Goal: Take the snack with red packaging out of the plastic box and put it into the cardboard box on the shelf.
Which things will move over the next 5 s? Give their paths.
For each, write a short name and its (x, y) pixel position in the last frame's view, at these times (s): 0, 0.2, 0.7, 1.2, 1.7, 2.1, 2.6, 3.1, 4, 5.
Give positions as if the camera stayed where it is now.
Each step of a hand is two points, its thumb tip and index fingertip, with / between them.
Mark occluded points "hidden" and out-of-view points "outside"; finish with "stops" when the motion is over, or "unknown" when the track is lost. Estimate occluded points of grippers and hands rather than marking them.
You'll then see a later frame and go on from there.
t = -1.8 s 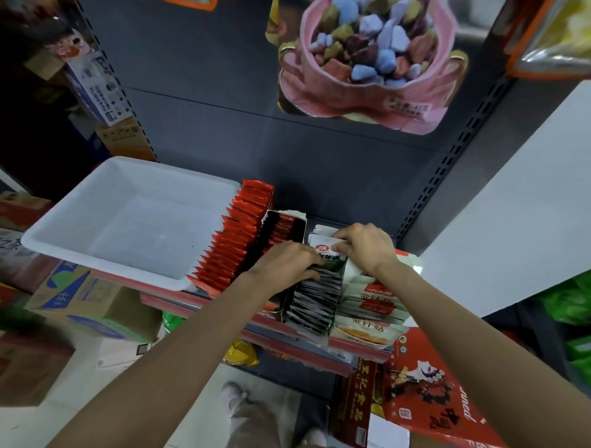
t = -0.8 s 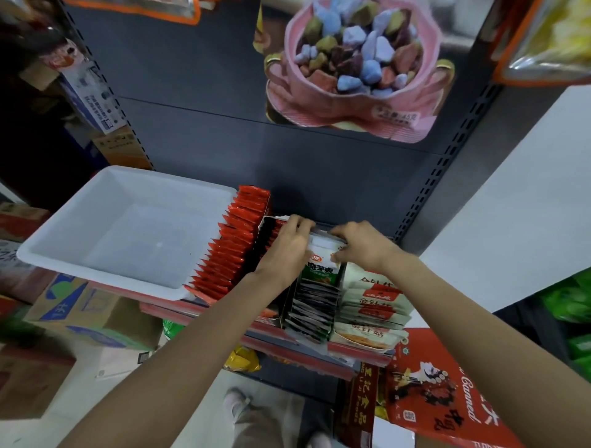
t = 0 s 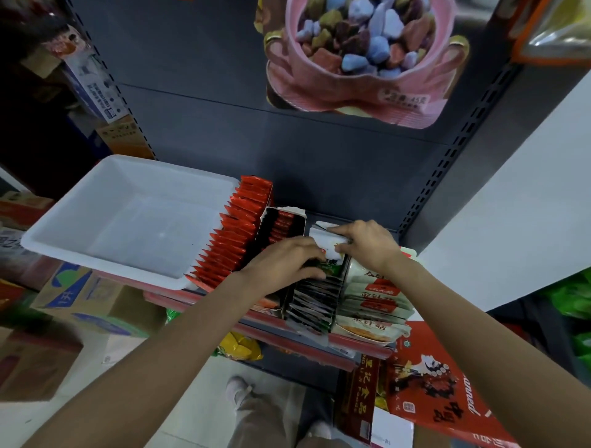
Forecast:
left hand: (325, 272)/(325, 254) (324, 272)/(325, 262) (316, 261)/(325, 253) (314, 248)/(324, 243) (313, 236)/(327, 234) (324, 255)/(321, 243) (313, 261)/(323, 257) (318, 254)/(323, 245) (323, 266)/(321, 239) (317, 270)/(320, 260)
right hand: (335, 243)/(325, 221) (335, 244)/(324, 222) (335, 247)/(328, 227) (329, 247)/(322, 223) (340, 248)/(323, 225) (332, 249)/(326, 222) (333, 250)/(325, 223) (326, 252)/(324, 222) (328, 267)/(325, 219) (322, 271)/(329, 213)

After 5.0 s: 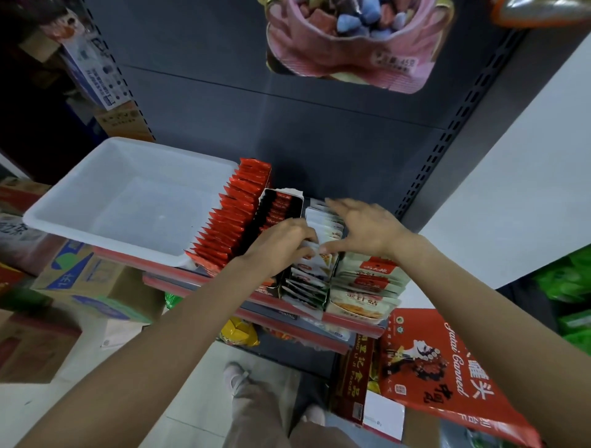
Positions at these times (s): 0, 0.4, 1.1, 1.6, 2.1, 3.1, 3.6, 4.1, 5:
white and green snack packets: (314, 262) (315, 258) (314, 254) (313, 257) (312, 256) (320, 252) (318, 251) (316, 252) (309, 258)
left hand: (313, 248)/(316, 239) (308, 288)/(314, 255) (296, 317)/(310, 254) (300, 273)/(299, 262) (304, 281)/(311, 222) (308, 211)/(317, 186) (306, 217)/(318, 188) (303, 219)/(313, 194) (283, 263)/(303, 242)
right hand: (318, 248)/(326, 194) (319, 257)/(316, 219) (313, 284)/(324, 270) (315, 267)/(312, 266) (301, 289)/(323, 240) (343, 205)/(333, 199) (340, 206)/(330, 212) (334, 218)/(332, 198) (318, 268)/(332, 256)

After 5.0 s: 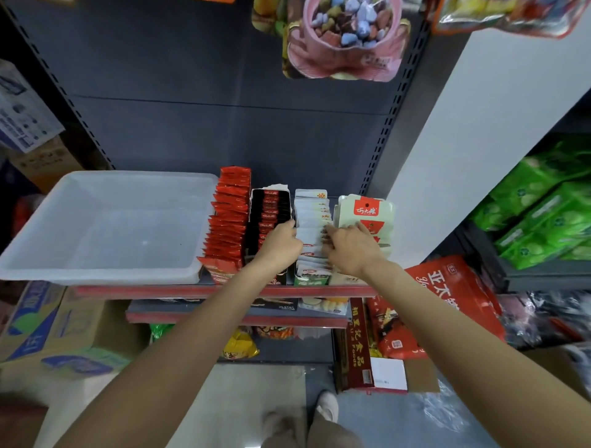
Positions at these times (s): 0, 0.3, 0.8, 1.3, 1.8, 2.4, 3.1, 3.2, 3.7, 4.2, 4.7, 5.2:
white and green snack packets: (312, 236) (314, 237) (318, 235) (322, 213) (336, 213) stops
left hand: (293, 244)/(303, 225) (311, 277)/(311, 224) (312, 250)/(312, 209) (325, 255)/(323, 211) (378, 261)/(369, 186) (367, 247)/(362, 214) (362, 249)/(363, 218) (362, 250)/(362, 218) (366, 245)/(357, 203) (366, 250)/(361, 216) (368, 250)/(364, 222) (367, 249)/(364, 225)
right hand: (323, 241)/(330, 231) (324, 261)/(324, 223) (324, 251)/(329, 237) (348, 259)/(337, 227) (388, 213)/(374, 203) (394, 214)/(384, 220) (387, 219)/(372, 202) (386, 208)/(372, 203) (383, 203)/(373, 205) (380, 217)/(369, 209) (384, 208)/(371, 207) (381, 208)/(372, 204)

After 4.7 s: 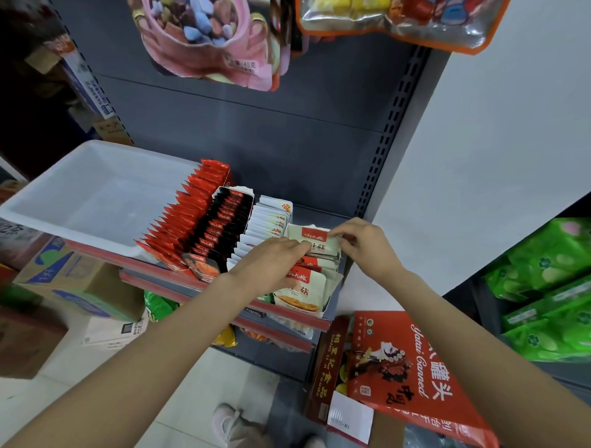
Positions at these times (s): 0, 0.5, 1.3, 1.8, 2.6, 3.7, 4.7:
left hand: (303, 280)/(310, 248) (302, 278)/(309, 252) (297, 282)/(306, 257) (299, 279)/(311, 228) (299, 280)/(308, 251) (302, 276)/(308, 242) (282, 288)/(300, 263)
right hand: (340, 238)/(328, 233) (340, 237)/(335, 230) (326, 235)/(329, 234) (329, 233)/(329, 236) (324, 243)/(326, 237) (327, 247)/(323, 233) (323, 252)/(317, 248)

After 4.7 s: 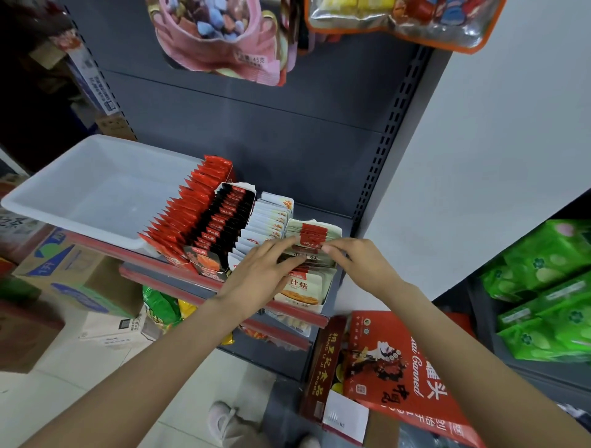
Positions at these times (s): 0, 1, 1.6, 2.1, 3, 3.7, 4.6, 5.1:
left hand: (282, 283)/(300, 258) (273, 278)/(301, 249) (270, 292)/(294, 268) (284, 273)/(304, 248) (275, 290)/(302, 268) (283, 274)/(297, 245) (281, 292)/(297, 278) (289, 280)/(287, 235)
right hand: (323, 248)/(317, 244) (325, 260)/(321, 249) (336, 250)/(335, 254) (324, 277)/(325, 233) (325, 267)/(324, 255) (328, 267)/(318, 252) (323, 258)/(321, 261) (332, 270)/(330, 250)

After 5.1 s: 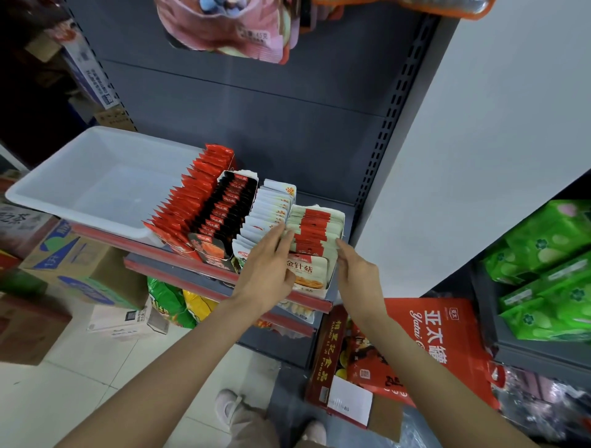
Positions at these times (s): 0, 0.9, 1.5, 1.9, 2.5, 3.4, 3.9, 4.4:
left hand: (293, 265)/(291, 220) (297, 266)/(307, 259) (294, 272)/(311, 236) (311, 272)/(336, 230) (301, 278)/(346, 251) (313, 278)/(331, 244) (311, 274)/(331, 245) (299, 271)/(330, 239)
right hand: (335, 253)/(333, 235) (333, 257)/(319, 248) (331, 268)/(329, 264) (330, 273)/(336, 252) (322, 281)/(331, 263) (328, 283)/(330, 256) stops

